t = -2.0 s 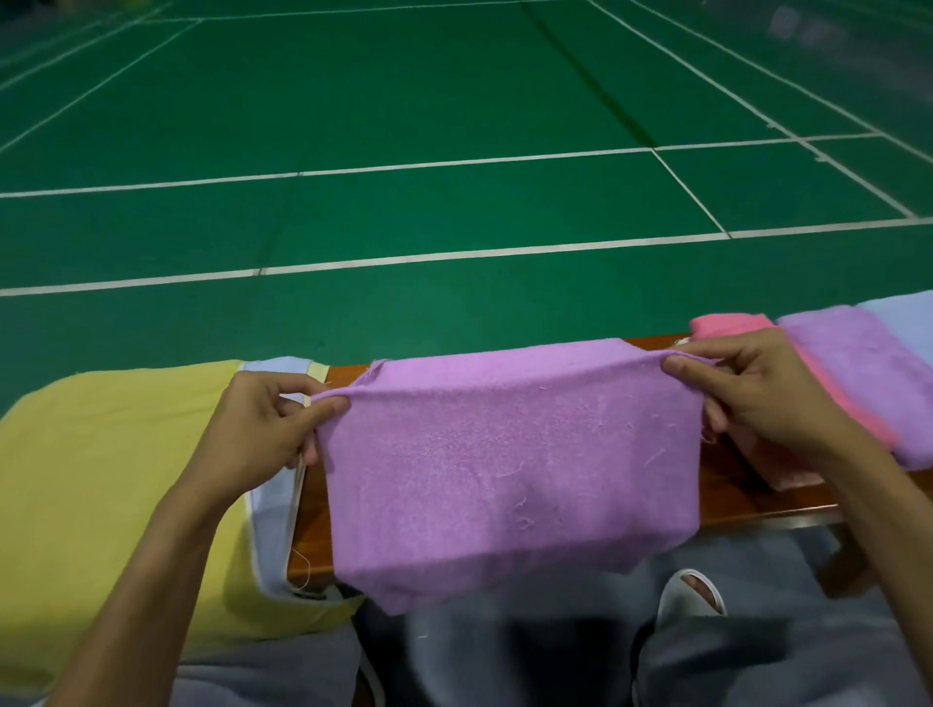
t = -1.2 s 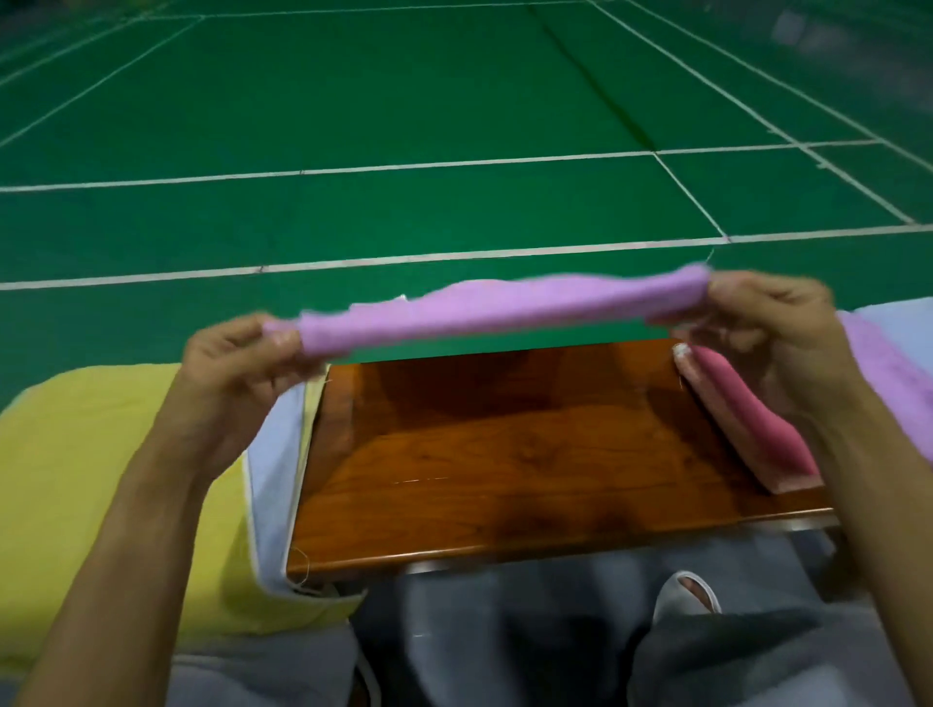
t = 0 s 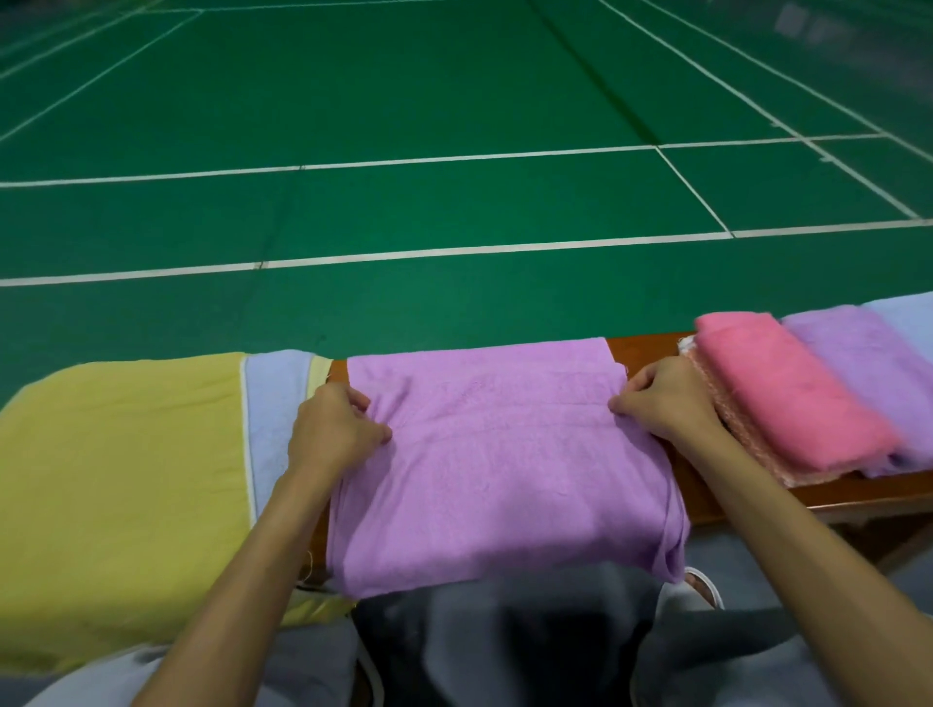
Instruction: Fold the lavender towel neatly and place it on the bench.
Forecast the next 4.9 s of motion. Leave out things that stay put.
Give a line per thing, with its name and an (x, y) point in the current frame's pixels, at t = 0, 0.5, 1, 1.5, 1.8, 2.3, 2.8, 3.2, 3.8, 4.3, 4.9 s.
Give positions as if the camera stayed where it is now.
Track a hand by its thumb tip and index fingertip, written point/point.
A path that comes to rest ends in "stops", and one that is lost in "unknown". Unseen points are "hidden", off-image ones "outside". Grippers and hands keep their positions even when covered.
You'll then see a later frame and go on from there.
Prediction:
lavender towel: (503, 461) (496, 445) (502, 459) (501, 426) (485, 428) (499, 437) (499, 437) (499, 437) (499, 437) (505, 437) (502, 419)
left hand: (388, 430)/(366, 413) (369, 338)/(374, 339) (404, 401)/(379, 387) (365, 335)/(363, 344) (408, 419)/(358, 361) (446, 425)/(425, 374) (479, 448)/(450, 379) (431, 427)/(400, 374) (398, 416)/(359, 406) (411, 417)/(391, 388) (364, 399)/(364, 355)
right hand: (611, 406)/(622, 410) (620, 310)/(631, 308) (602, 416)/(590, 347) (606, 362)/(605, 288) (585, 403)/(606, 320) (592, 382)/(603, 384) (558, 396)/(579, 349) (580, 406)/(596, 358) (613, 386)/(644, 379) (626, 371)/(633, 332) (659, 385)/(639, 348)

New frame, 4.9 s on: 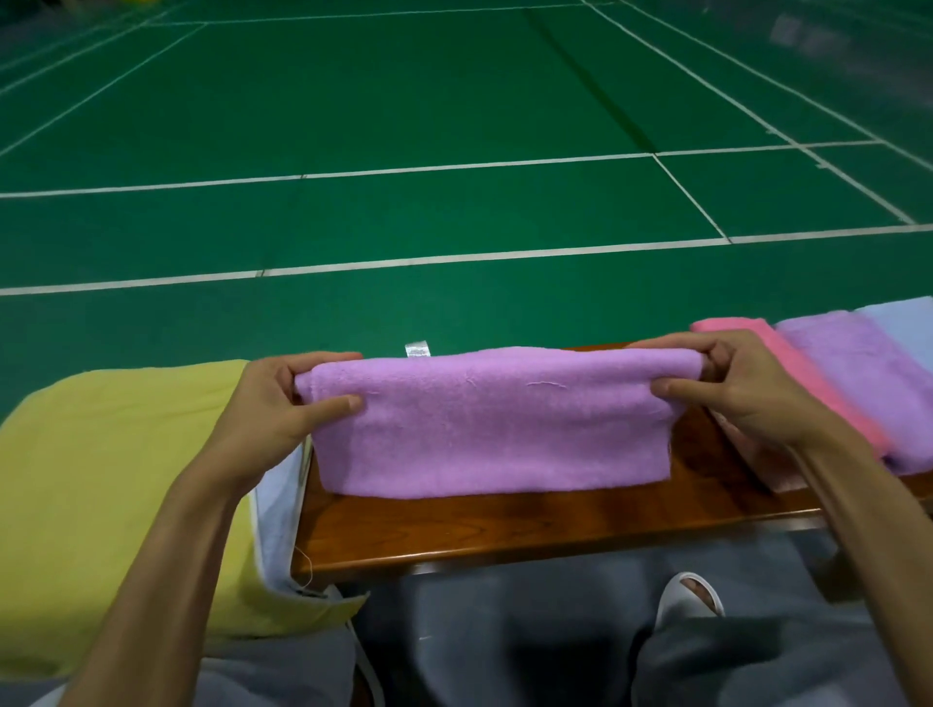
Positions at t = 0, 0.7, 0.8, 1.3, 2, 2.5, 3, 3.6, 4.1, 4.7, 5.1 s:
lavender towel: (499, 423) (501, 340) (503, 349) (500, 453) (507, 449) (507, 449) (511, 450) (542, 433) (464, 448) stops
left hand: (363, 404)/(363, 361) (314, 328)/(304, 321) (309, 366)/(311, 358) (392, 409)/(349, 405) (465, 419)/(453, 369) (453, 425)/(419, 374) (541, 454)/(518, 392) (519, 356)/(532, 355) (456, 420)/(435, 400) (477, 450)/(458, 390) (466, 449)/(439, 389)
right hand: (653, 389)/(633, 353) (694, 300)/(688, 289) (694, 339)/(683, 327) (591, 424)/(596, 380) (545, 434)/(546, 378) (602, 403)/(616, 361) (603, 392)/(638, 396) (579, 351)/(576, 320) (506, 402)/(503, 366) (478, 453)/(468, 394) (519, 431)/(518, 377)

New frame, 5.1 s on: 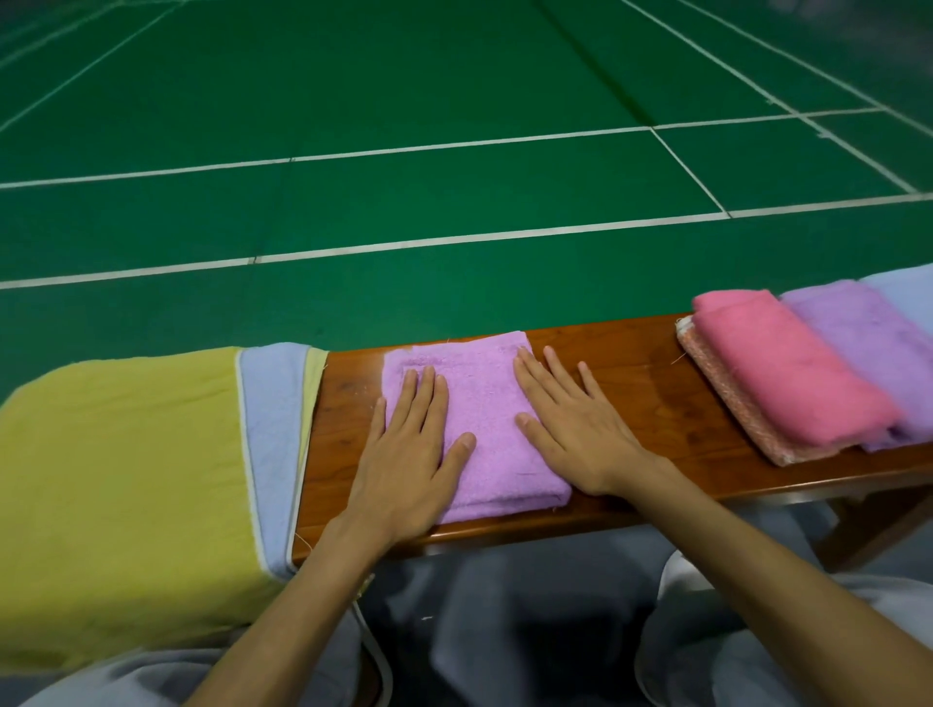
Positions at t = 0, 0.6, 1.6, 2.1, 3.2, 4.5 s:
lavender towel: (474, 427) (471, 447) (468, 408) (463, 417) (492, 391) outside
left hand: (466, 432)/(437, 372) (441, 568)/(455, 462) (409, 371)/(378, 345) (438, 425)/(411, 387) (459, 388)/(432, 373) outside
right hand: (520, 412)/(517, 358) (523, 537)/(506, 454) (526, 333)/(536, 332) (495, 407)/(487, 363) (530, 394)/(549, 352) outside

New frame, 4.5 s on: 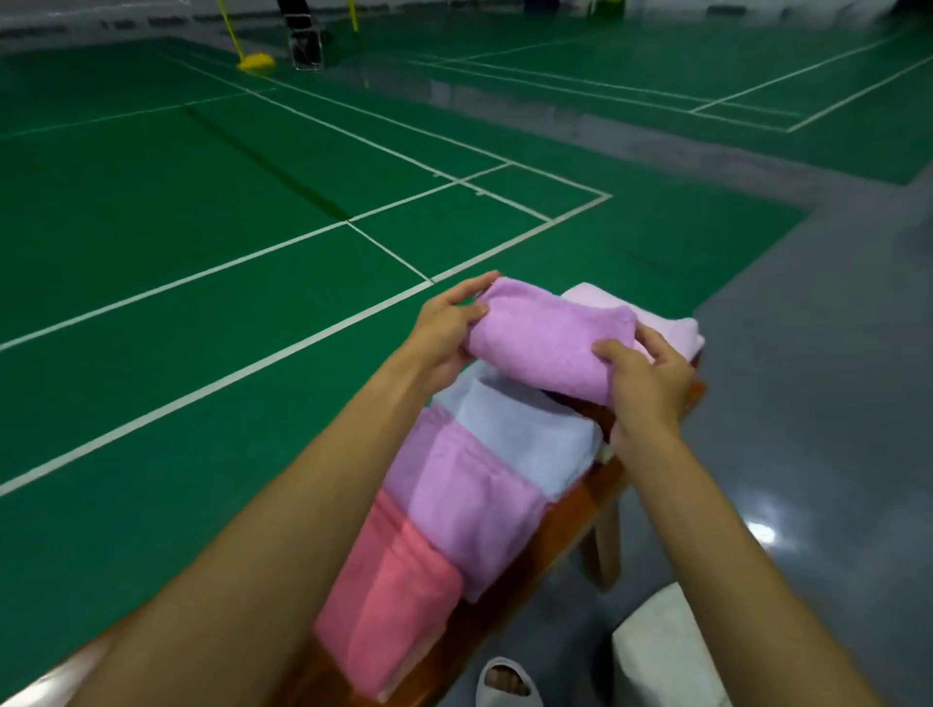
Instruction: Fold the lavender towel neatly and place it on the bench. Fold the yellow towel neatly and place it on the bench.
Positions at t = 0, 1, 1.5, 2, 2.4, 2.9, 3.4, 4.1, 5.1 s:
lavender towel: (551, 340) (573, 366) (523, 437) hidden hidden hidden hidden hidden hidden
left hand: (486, 319)/(499, 282) (568, 368)/(561, 321) (119, 654)/(134, 536) unknown
right hand: (596, 343)/(622, 313) (584, 368)/(593, 326) (193, 622)/(235, 509) outside outside outside (125, 648)/(142, 657) outside outside

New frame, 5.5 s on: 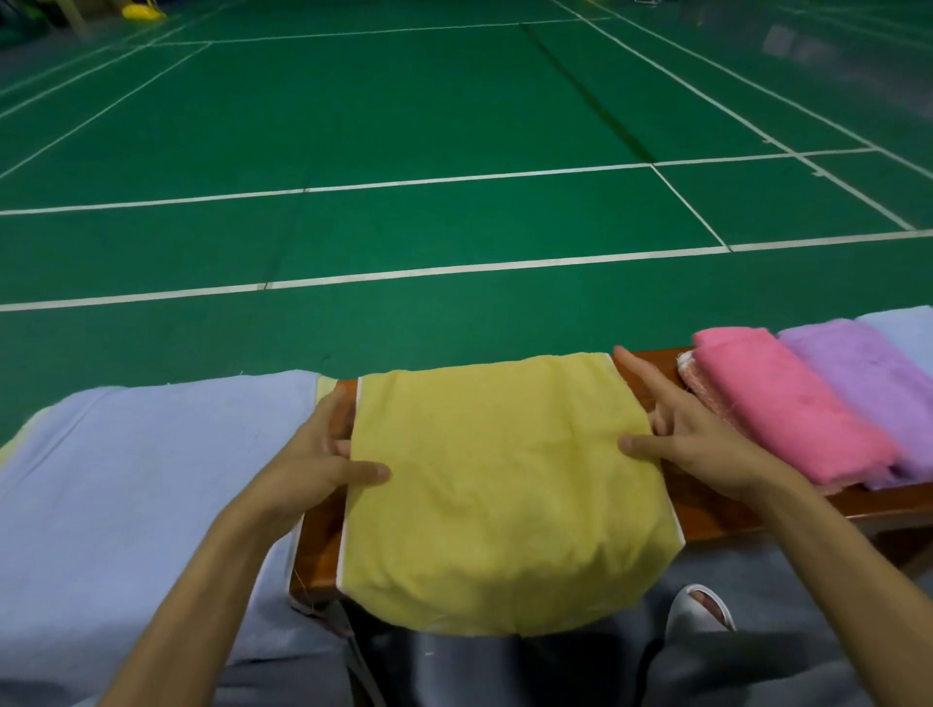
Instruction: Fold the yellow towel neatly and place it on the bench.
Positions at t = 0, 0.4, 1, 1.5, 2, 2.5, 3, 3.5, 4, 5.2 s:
yellow towel with white edges: (504, 488) (501, 482) (502, 480) (505, 446) (493, 411) (498, 478) (498, 478) (498, 478) (498, 478) (503, 432)
left hand: (395, 471)/(387, 398) (356, 452)/(358, 415) (326, 398)/(339, 403) (336, 357)/(361, 357) (331, 451)/(337, 460) (399, 452)/(386, 475) (475, 459)/(467, 405) (411, 455)/(380, 402) (392, 449)/(350, 418) (348, 419)/(343, 385)
right hand: (623, 444)/(605, 368) (644, 431)/(620, 404) (639, 393)/(643, 399) (638, 321)/(618, 324) (680, 427)/(667, 441) (630, 486)/(634, 491) (499, 467)/(493, 409) (574, 433)/(583, 381) (599, 418)/(635, 409) (684, 363)/(662, 333)

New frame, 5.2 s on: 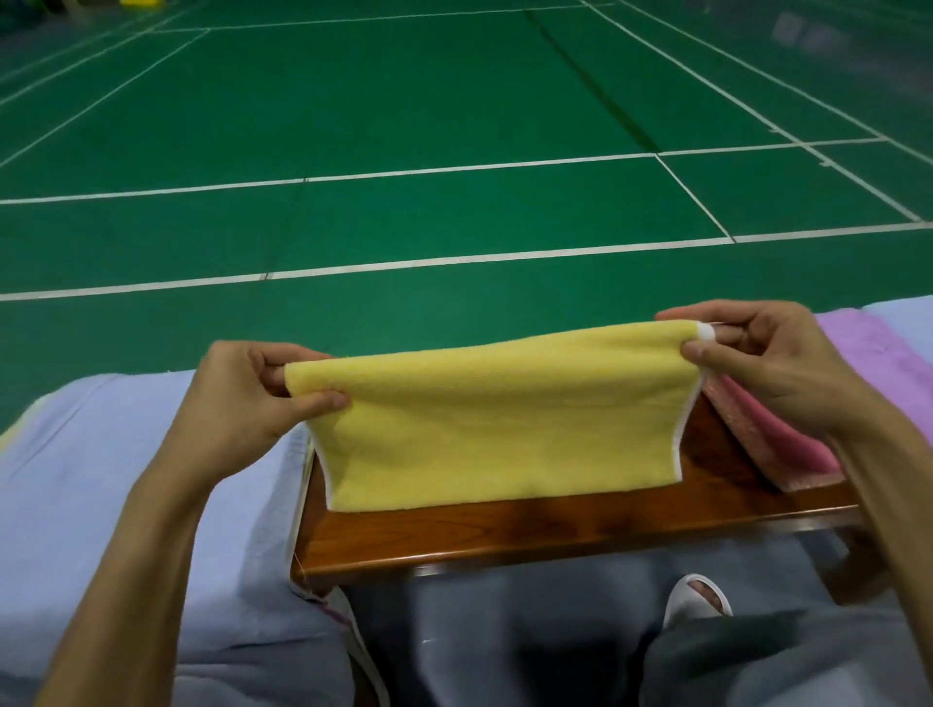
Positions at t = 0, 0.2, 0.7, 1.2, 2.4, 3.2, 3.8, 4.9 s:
yellow towel with white edges: (503, 420) (497, 411) (492, 327) (505, 449) (509, 448) (533, 426) (463, 442) (467, 441)
left hand: (346, 406)/(341, 372) (346, 383)/(328, 374) (315, 319)/(302, 319) (406, 440)/(375, 429) (497, 428)/(483, 375) (450, 385)/(489, 395) (424, 423)/(414, 424) (466, 509)/(461, 433)
right hand: (687, 351)/(664, 320) (675, 352)/(654, 320) (672, 279)/(663, 265) (645, 413)/(637, 402) (616, 391)/(648, 393) (560, 354)/(561, 312) (472, 436)/(480, 383) (500, 552)/(498, 441)

